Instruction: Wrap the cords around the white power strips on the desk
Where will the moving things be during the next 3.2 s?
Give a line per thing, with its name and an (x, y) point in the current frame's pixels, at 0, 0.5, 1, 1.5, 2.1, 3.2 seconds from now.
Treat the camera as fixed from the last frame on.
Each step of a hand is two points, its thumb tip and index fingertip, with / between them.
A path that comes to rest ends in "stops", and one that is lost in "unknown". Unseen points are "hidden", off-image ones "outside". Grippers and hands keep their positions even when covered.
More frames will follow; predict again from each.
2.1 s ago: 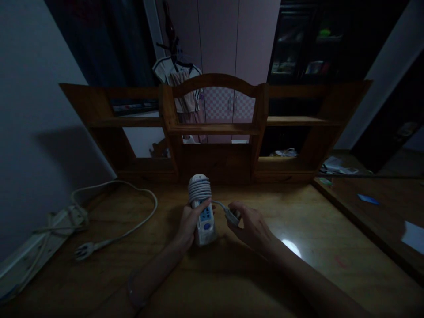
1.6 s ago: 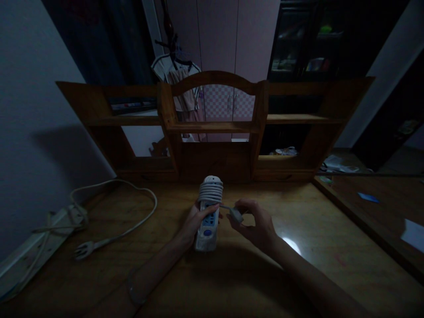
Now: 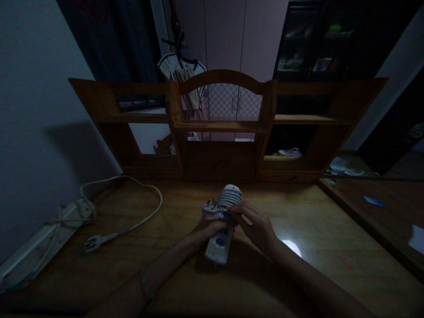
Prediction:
left hand: (234, 223)/(232, 223) (227, 214)/(233, 218) (224, 202)/(236, 216) (219, 200)/(231, 212) (217, 201)/(230, 209) unknown
right hand: (236, 217)/(229, 212) (235, 212)/(232, 204) (234, 210)/(251, 182) (235, 213)/(244, 184) (235, 213)/(239, 187) (232, 214)/(240, 187)

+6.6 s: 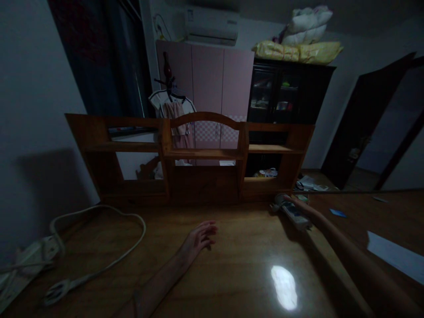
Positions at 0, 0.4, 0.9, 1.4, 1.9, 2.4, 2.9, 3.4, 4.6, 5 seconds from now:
long cream-white power strip: (17, 276) (17, 276) (17, 276) (17, 276) (17, 276) (17, 276) (17, 276) (17, 276) outside (55, 282)
left hand: (209, 227)/(214, 223) (209, 227)/(214, 223) (208, 227)/(213, 223) (209, 227)/(213, 223) (202, 222)/(192, 243) (203, 223)/(192, 240) (204, 228)/(200, 239) (204, 232)/(203, 235) (69, 239)/(43, 243) unknown

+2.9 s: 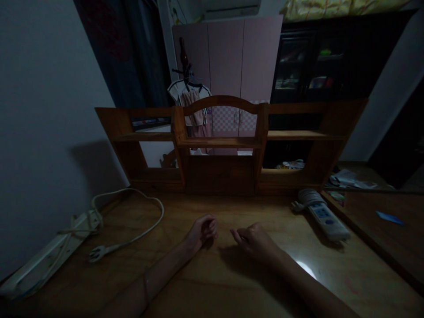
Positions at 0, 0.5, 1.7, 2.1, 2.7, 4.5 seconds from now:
long cream-white power strip: (54, 254) (54, 254) (42, 262) (77, 253) (131, 240) (228, 207)
left hand: (215, 218)/(210, 228) (214, 222)/(214, 225) (102, 214)/(86, 215) unknown
right hand: (234, 233)/(242, 246) (234, 234)/(241, 246) (238, 225)/(241, 235) (241, 225)/(243, 235) (246, 220)/(246, 227) (255, 224)/(244, 216)

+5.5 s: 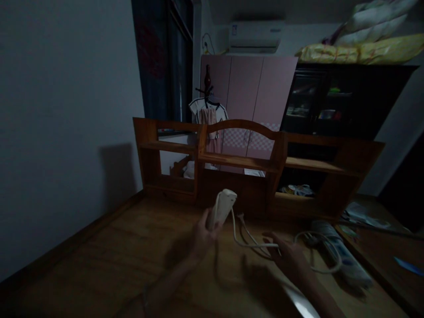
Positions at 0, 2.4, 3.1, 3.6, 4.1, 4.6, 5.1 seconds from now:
long cream-white power strip: (218, 216) (240, 291) (226, 242) (221, 225) (242, 257) (251, 274) (240, 269)
left hand: (220, 224)/(217, 211) (244, 278)/(252, 271) (231, 230)/(224, 221) (225, 228)/(220, 219) (248, 272)/(250, 259) (245, 285)/(260, 266) (247, 256)/(251, 246)
right hand: (270, 246)/(263, 236) (261, 249)/(258, 253) (260, 245)/(257, 240) (263, 259)/(260, 256) (273, 254)/(271, 246) (271, 248)/(269, 251) (265, 239)/(257, 242)

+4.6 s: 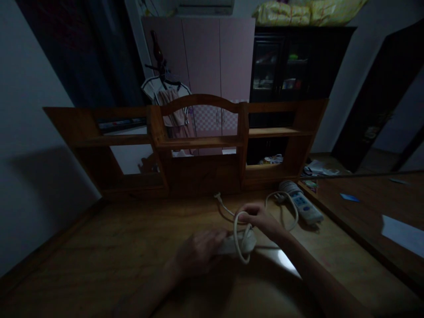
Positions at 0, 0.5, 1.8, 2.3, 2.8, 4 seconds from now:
long cream-white power strip: (223, 246) (212, 244) (210, 247) (212, 248) (211, 249) (210, 256)
left hand: (220, 256)/(230, 235) (216, 231)/(222, 220) (220, 240)/(222, 214) (222, 242)/(223, 218) (218, 232)/(215, 208) (205, 216)/(229, 242)
right hand: (238, 217)/(238, 220) (233, 210)/(229, 215) (235, 212)/(233, 218) (235, 212)/(231, 216) (233, 218)/(226, 206) (234, 219)/(229, 219)

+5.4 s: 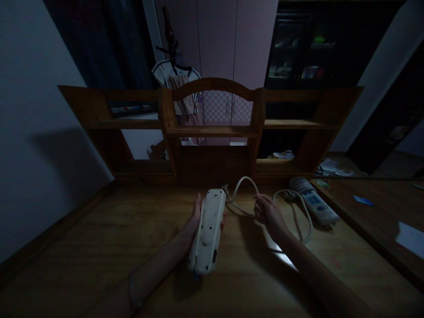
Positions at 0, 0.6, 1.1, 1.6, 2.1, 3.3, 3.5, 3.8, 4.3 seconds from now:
long cream-white power strip: (208, 231) (211, 232) (210, 225) (210, 229) (219, 251) (206, 227) (205, 226) (199, 222) (202, 240)
left hand: (204, 199)/(224, 214) (206, 198)/(227, 212) (204, 197)/(224, 206) (208, 202)/(218, 195) (227, 226)/(225, 200) (214, 201)/(209, 188) (213, 200)/(211, 188) (210, 193)/(205, 183) (220, 217)/(223, 200)
right hand: (258, 196)/(257, 200) (251, 207)/(247, 186) (230, 234)/(233, 233) (242, 219)/(239, 215) (234, 225)/(229, 202) (235, 218)/(228, 208) (238, 220)/(232, 212) (235, 223)/(237, 226) (238, 234)/(245, 227)

